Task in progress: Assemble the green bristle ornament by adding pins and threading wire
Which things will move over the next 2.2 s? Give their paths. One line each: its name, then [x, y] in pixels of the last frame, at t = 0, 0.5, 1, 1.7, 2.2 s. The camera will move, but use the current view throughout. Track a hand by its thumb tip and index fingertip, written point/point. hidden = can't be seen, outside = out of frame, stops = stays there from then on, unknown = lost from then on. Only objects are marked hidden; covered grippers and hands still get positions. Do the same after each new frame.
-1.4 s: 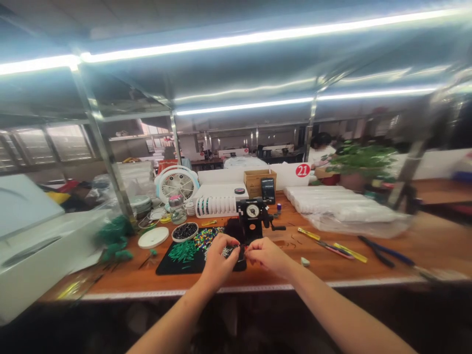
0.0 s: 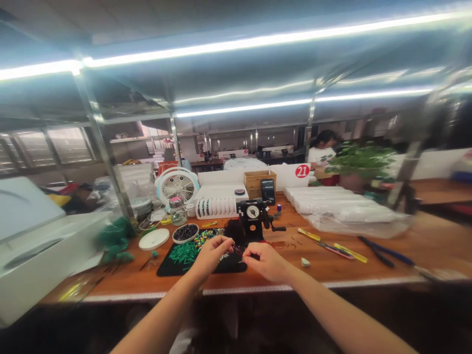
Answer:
small dark green ornament on a thin wire: [237, 250] [247, 243] [244, 246] [241, 254] [238, 256]
left hand: [233, 242]/[236, 247] [244, 244]/[243, 248] [242, 243]/[243, 251] [240, 258]/[239, 261] [238, 254]/[234, 258]

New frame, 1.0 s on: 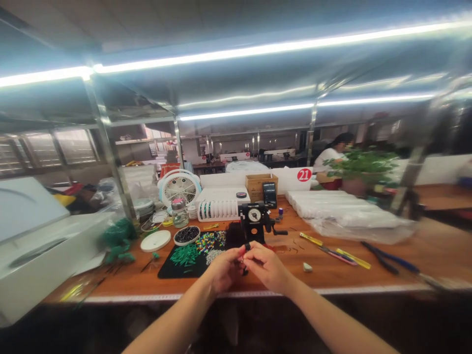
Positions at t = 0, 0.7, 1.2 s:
small dark green ornament on a thin wire: [246, 249] [243, 256] [240, 258]
left hand: [244, 246]/[245, 253] [242, 260]/[241, 263] [240, 257]/[236, 261]

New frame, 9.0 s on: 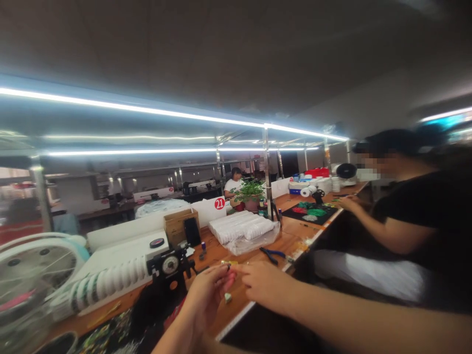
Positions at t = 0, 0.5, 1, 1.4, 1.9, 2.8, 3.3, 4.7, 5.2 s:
small dark green ornament on a thin wire: [228, 267] [223, 267] [201, 256] [188, 285] [179, 314] outside outside [163, 344] [163, 340]
left hand: [229, 269]/[230, 265] [222, 268]/[223, 265] [207, 262]/[206, 259] [191, 285]/[191, 287] outside outside outside outside unknown

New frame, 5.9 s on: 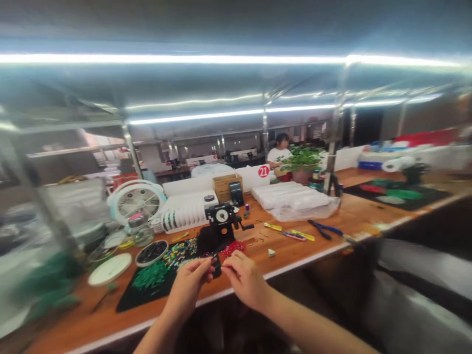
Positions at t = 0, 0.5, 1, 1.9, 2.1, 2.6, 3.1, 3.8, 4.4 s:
small dark green ornament on a thin wire: [217, 264] [210, 263] [212, 262] [213, 261] [215, 259] [214, 259] [220, 257] [223, 254] [226, 285]
left hand: [214, 259]/[215, 262] [213, 267]/[215, 273] [214, 268]/[216, 275] [212, 267]/[218, 273] [212, 270]/[222, 264] [214, 261]/[215, 264] [220, 258]/[217, 264] [222, 249]/[223, 260] [231, 289]/[225, 302]
right hand: [226, 267]/[223, 273] [219, 268]/[211, 273] [215, 257]/[209, 261] [218, 253]/[215, 260] [216, 255]/[214, 260] [218, 256]/[216, 262] [229, 241]/[229, 250] [230, 239]/[229, 247] [226, 272]/[227, 281]

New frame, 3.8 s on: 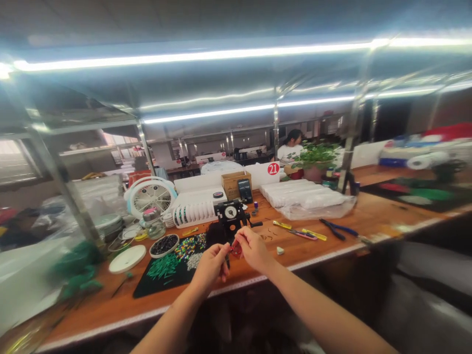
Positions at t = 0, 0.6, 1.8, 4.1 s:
small dark green ornament on a thin wire: [231, 248] [234, 278] [222, 307] hidden
blue-handled pliers: [339, 229] [339, 229] [339, 229] [333, 220]
left hand: [231, 243]/[231, 254] [239, 282]/[233, 293] [221, 291]/[219, 297] unknown
right hand: [238, 234]/[237, 242] [235, 265]/[235, 274] [222, 319]/[231, 327] [331, 223]/[335, 223]

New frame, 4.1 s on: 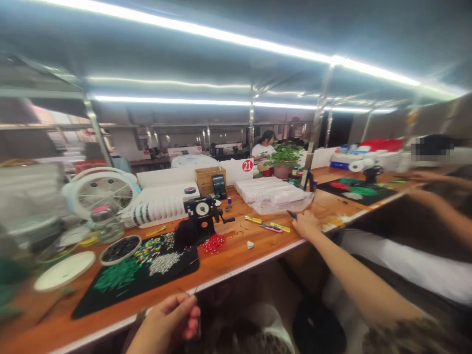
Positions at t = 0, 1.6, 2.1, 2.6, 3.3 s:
small dark green ornament on a thin wire: hidden [172, 321] [173, 317] [175, 348] hidden
blue-handled pliers: [296, 217] [203, 341] hidden hidden [218, 295]
right hand: [294, 219]/[297, 220] [205, 348]/outside unknown

